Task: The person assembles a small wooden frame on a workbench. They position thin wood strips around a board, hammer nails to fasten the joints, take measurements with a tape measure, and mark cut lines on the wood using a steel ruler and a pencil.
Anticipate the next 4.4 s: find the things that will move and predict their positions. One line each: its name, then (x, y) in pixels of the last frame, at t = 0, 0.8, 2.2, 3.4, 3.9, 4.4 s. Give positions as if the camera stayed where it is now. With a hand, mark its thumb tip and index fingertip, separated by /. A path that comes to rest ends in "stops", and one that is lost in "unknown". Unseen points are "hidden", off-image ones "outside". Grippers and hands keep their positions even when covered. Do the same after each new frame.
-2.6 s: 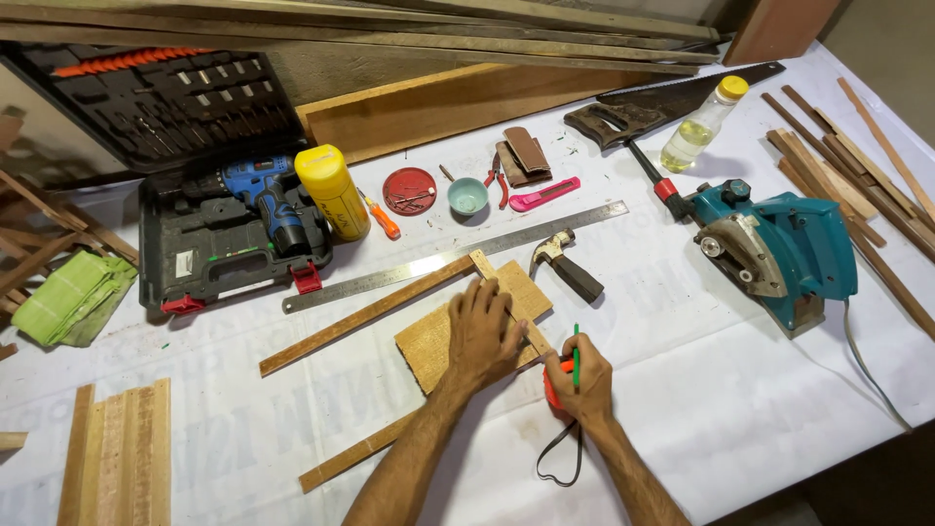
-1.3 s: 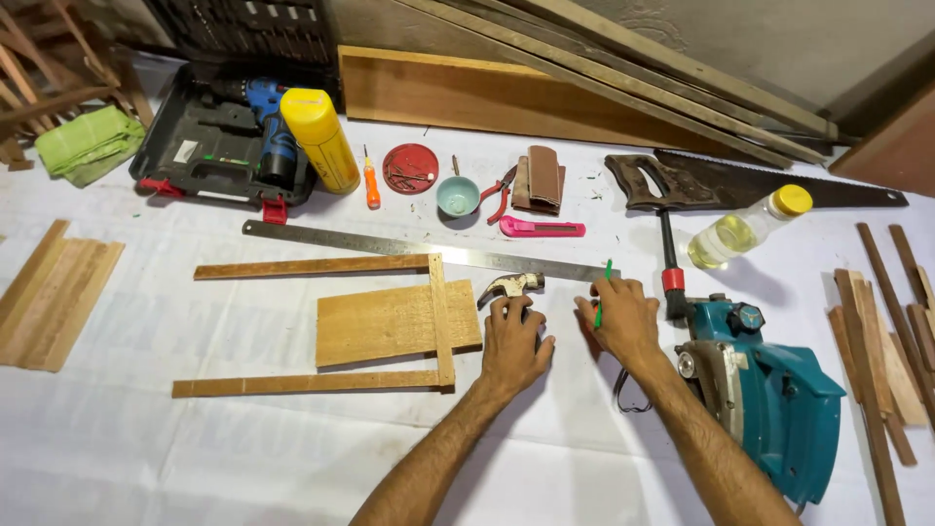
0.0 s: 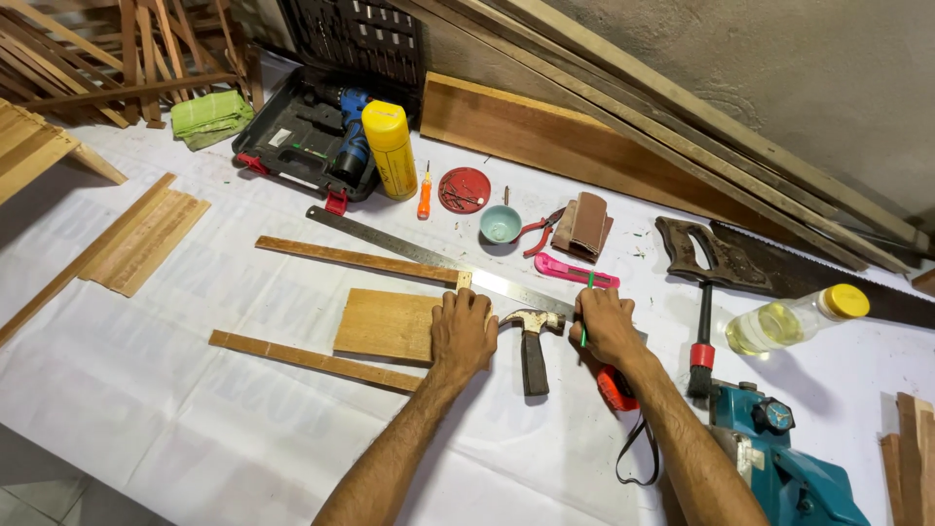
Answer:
long steel ruler: (470, 275) (492, 274) (290, 341) stops
green pencil: (586, 310) (600, 298) (487, 351) (462, 349) stops
left hand: (496, 321)/(485, 308) (471, 326)/(464, 300) (354, 355)/(347, 330) (422, 348)/(422, 330) stops
right hand: (578, 328)/(583, 311) (585, 306)/(590, 298) (459, 345)/(482, 329) (457, 342)/(468, 337) (457, 340)/(469, 335) (456, 339)/(462, 337)

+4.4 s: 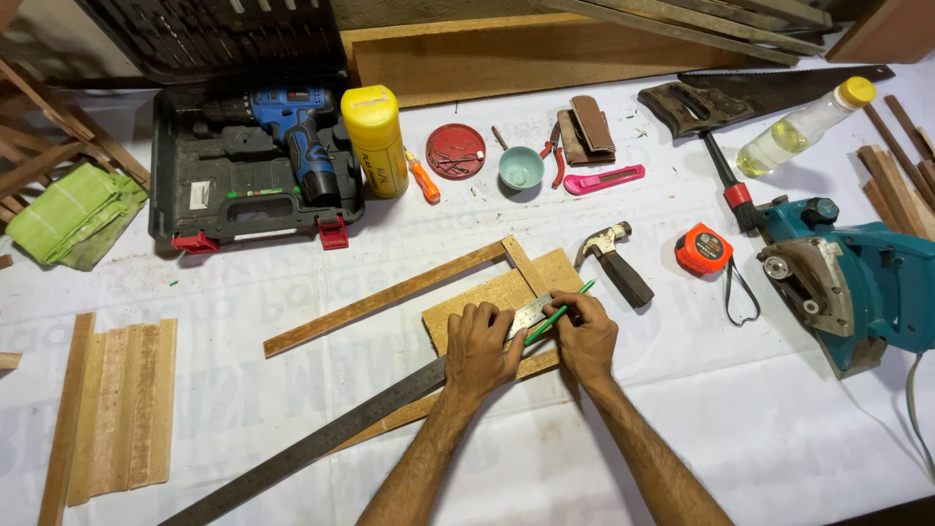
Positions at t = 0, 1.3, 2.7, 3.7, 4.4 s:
long steel ruler: (373, 411) (355, 402) (360, 392) stops
green pencil: (560, 313) (569, 258) (565, 235) (570, 236) (581, 279)
left hand: (525, 333)/(509, 317) (549, 311)/(537, 304) (553, 299)/(541, 289) (555, 301)/(542, 288) (542, 316)/(533, 295)
right hand: (550, 306)/(553, 302) (545, 269)/(535, 268) (550, 260)/(547, 260) (551, 264)/(550, 265) (568, 281)/(560, 270)

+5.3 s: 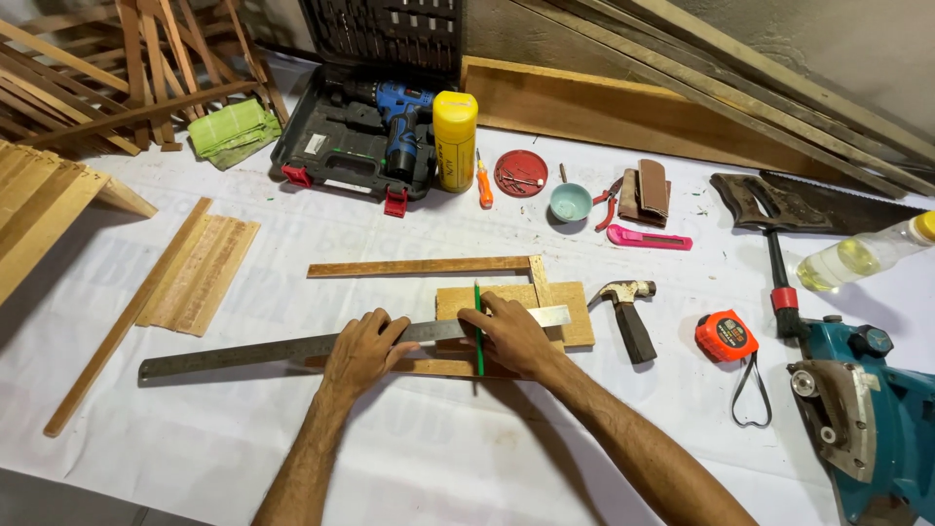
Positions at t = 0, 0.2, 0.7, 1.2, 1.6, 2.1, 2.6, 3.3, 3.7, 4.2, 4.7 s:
long steel ruler: (358, 342) (375, 320) (447, 278) (497, 238) (491, 233) (499, 236) stops
green pencil: (479, 329) (502, 312) (557, 302) (584, 260) (580, 257) (600, 253) (635, 256) (631, 246) (652, 247) stops
long thin loose wood strip: (130, 313) (130, 313) (130, 313) (130, 313) (130, 313) (130, 313) (130, 313) (130, 313) (130, 313) (130, 313) (86, 291)
left hand: (416, 349)/(403, 324) (435, 327)/(422, 302) (490, 300)/(485, 270) (519, 253)/(521, 227) (519, 248)/(523, 224) (534, 248)/(539, 231) (603, 271)/(603, 257) (586, 274)/(585, 262) (503, 261)/(500, 249) (329, 271)/(325, 262) (201, 252)/(176, 234)
right hand: (464, 344)/(462, 317) (482, 327)/(485, 300) (534, 307)/(543, 279) (561, 259)/(571, 235) (560, 256)/(570, 233) (612, 244)/(611, 226) (656, 259)/(665, 258) (637, 249)/(639, 243) (540, 255)/(535, 243) (350, 260)/(344, 250) (246, 239)/(236, 233)

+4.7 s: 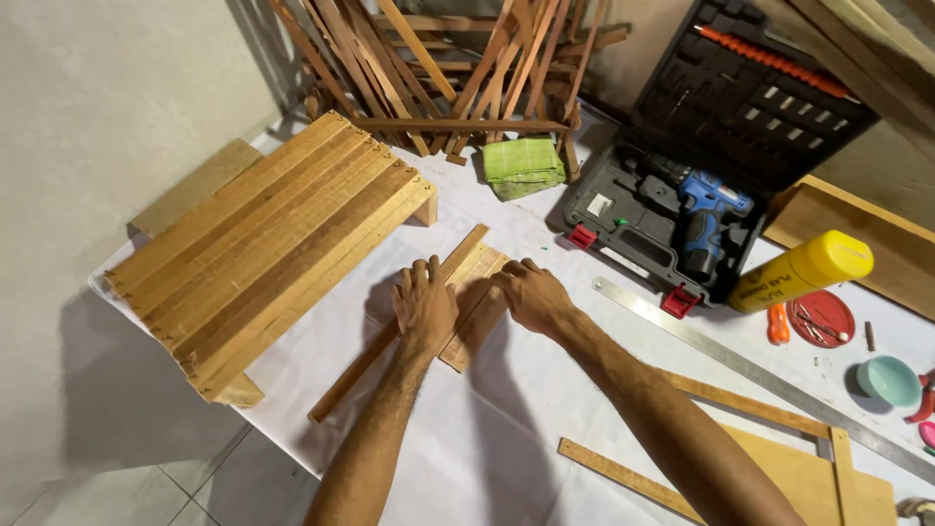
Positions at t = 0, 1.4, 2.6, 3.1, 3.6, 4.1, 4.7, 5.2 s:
long thin loose wood strip: (397, 324) (527, 377) (665, 459) (660, 463) stops
left hand: (452, 286)/(436, 258) (634, 375)/(642, 343) (777, 511)/(792, 495) outside/(827, 503) (826, 521)/(815, 501) (825, 521)/(813, 504) outside/(841, 509) outside/(834, 504)
right hand: (503, 292)/(491, 280) (646, 377)/(654, 346) outside/(849, 523) outside/(843, 520) stops

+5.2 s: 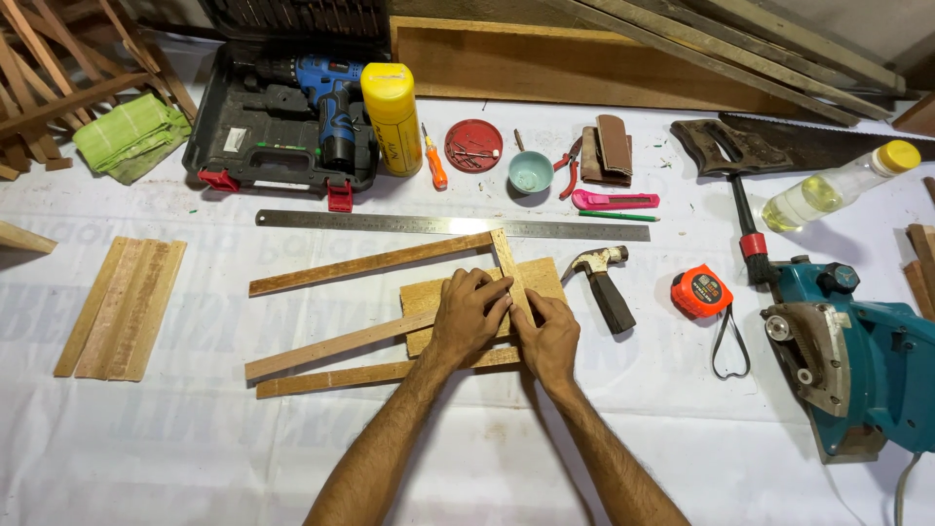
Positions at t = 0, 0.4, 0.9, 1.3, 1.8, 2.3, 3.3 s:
long thin loose wood strip: (378, 335) (379, 330) (383, 323) (393, 311) stops
left hand: (509, 300)/(509, 281) (511, 296)/(510, 277) (513, 284)/(511, 270) (501, 211)/(498, 203) (474, 142)/(471, 137) (472, 140)/(468, 130) (520, 177)/(515, 171)
right hand: (515, 308)/(529, 289) (515, 302)/(529, 285) (520, 291)/(534, 278) (523, 209)/(525, 200) (490, 129)/(490, 124) (491, 138)/(490, 125) (527, 173)/(528, 166)

